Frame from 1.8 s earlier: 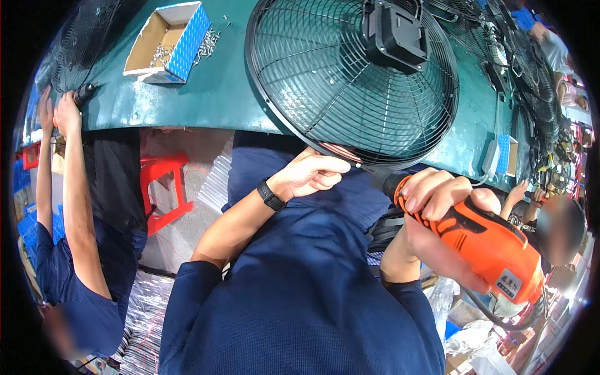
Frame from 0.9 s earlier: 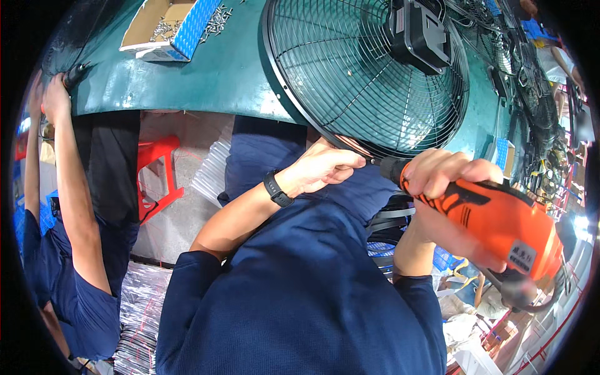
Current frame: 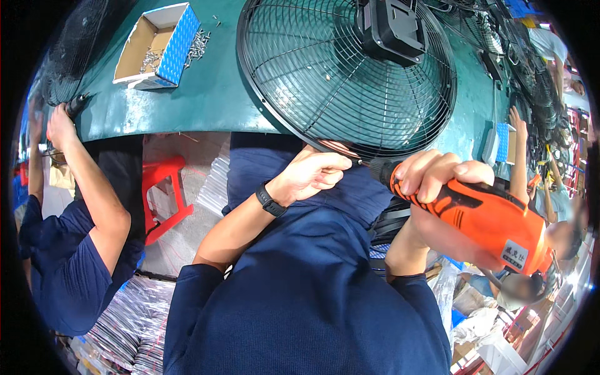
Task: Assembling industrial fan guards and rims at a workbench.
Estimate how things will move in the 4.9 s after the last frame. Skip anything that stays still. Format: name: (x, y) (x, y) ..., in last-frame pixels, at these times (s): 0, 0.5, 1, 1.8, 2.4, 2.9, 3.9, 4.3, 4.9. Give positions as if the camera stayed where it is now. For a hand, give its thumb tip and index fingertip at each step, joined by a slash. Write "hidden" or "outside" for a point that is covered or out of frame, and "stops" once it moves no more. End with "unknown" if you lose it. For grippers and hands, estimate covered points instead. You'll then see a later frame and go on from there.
black wire fan guard with motor and rim: (350, 60) (348, 67) (347, 72) (357, 61) (365, 60) (365, 80) (359, 66) (362, 61) (359, 56)
orange electric screwdriver: (473, 216) (457, 237) (452, 233) (489, 153) (456, 121) (457, 135) (454, 143) (456, 140) (456, 136)
left hand: (345, 163)/(347, 158) (342, 159)/(342, 158) (345, 165)/(335, 162) (251, 139)/(249, 122) (226, 70)/(228, 58) (228, 71)/(226, 45) (241, 66)/(231, 42) (241, 89)/(228, 70) (239, 73)/(226, 53)
right hand: (487, 277)/(467, 170) (422, 275)/(458, 201) (421, 250)/(449, 206) (494, 138)/(485, 126) (450, 115)/(444, 108) (453, 132)/(445, 116) (451, 137)/(441, 124) (455, 135)/(448, 115) (449, 135)/(443, 115)

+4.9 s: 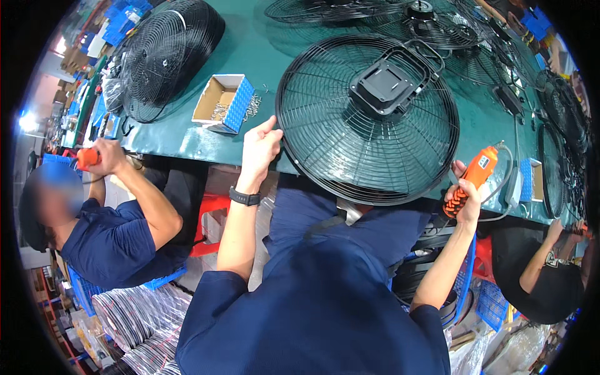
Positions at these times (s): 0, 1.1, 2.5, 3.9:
orange electric screwdriver: (471, 182) (463, 177) (469, 254) (406, 273)
left hand: (281, 133)/(274, 117) (292, 135)/(287, 116) (344, 205)/(353, 211) (350, 206)/(358, 213)
right hand: (462, 181)/(459, 164) (455, 177)/(453, 193) (458, 273)/(478, 231) (373, 292)/(402, 255)

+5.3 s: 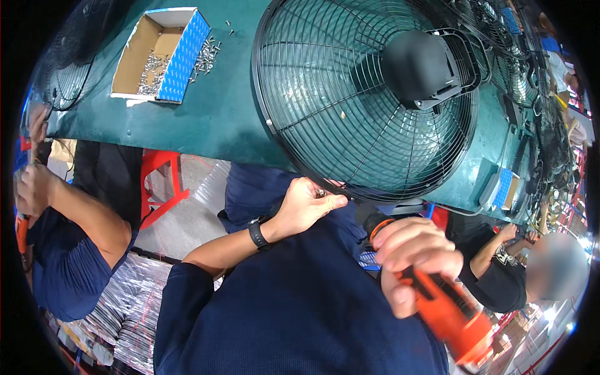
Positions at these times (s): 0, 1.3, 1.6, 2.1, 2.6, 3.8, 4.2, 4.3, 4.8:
black wire fan guard with motor and rim: (369, 96) (376, 80) (368, 87) (365, 80) (371, 75) (380, 77) (379, 77) (380, 73) (382, 72)
orange electric screwdriver: (431, 292) (458, 167) (452, 185) (456, 175) (458, 171) (464, 173) (476, 162) (479, 154) hidden
left hand: (344, 198)/(342, 191) (274, 137)/(276, 133) (256, 103)/(257, 103) (259, 98)/(242, 75) (267, 99)/(245, 74) (279, 103)/(258, 75) (280, 104)/(260, 74) (278, 104)/(260, 76) (282, 86)/(262, 58)
right hand: (390, 290)/(424, 263) (463, 164)/(455, 142) (453, 182)/(447, 164) (463, 169)/(454, 153) (467, 164)/(456, 151) (469, 166)/(459, 158) (469, 165)/(458, 156) (466, 167)/(455, 158) (476, 158)/(460, 153)

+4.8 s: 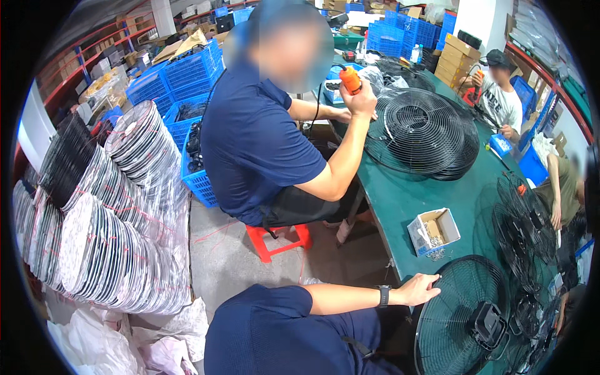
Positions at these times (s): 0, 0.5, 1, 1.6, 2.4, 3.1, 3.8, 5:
left hand: (437, 291)/(440, 273) (437, 289)/(439, 273) (435, 288)/(436, 272) (436, 288)/(437, 273) (434, 287)/(435, 273) (434, 287)/(435, 272) (430, 291)/(430, 273) (428, 295)/(428, 269)

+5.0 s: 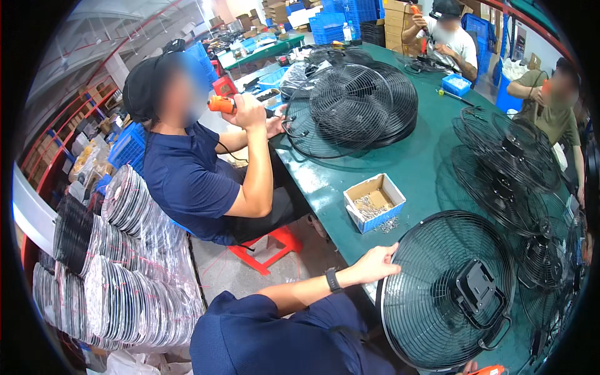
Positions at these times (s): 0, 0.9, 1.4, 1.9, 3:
orange electric screwdriver: (488, 371) outside (489, 371) hidden outside
left hand: (398, 270)/(395, 241) (356, 186)/(357, 170) (391, 282)/(385, 247) (397, 281)/(394, 247) (395, 283)/(391, 250)
right hand: outside outside outside/(477, 374) (479, 374)/outside outside/(471, 371)

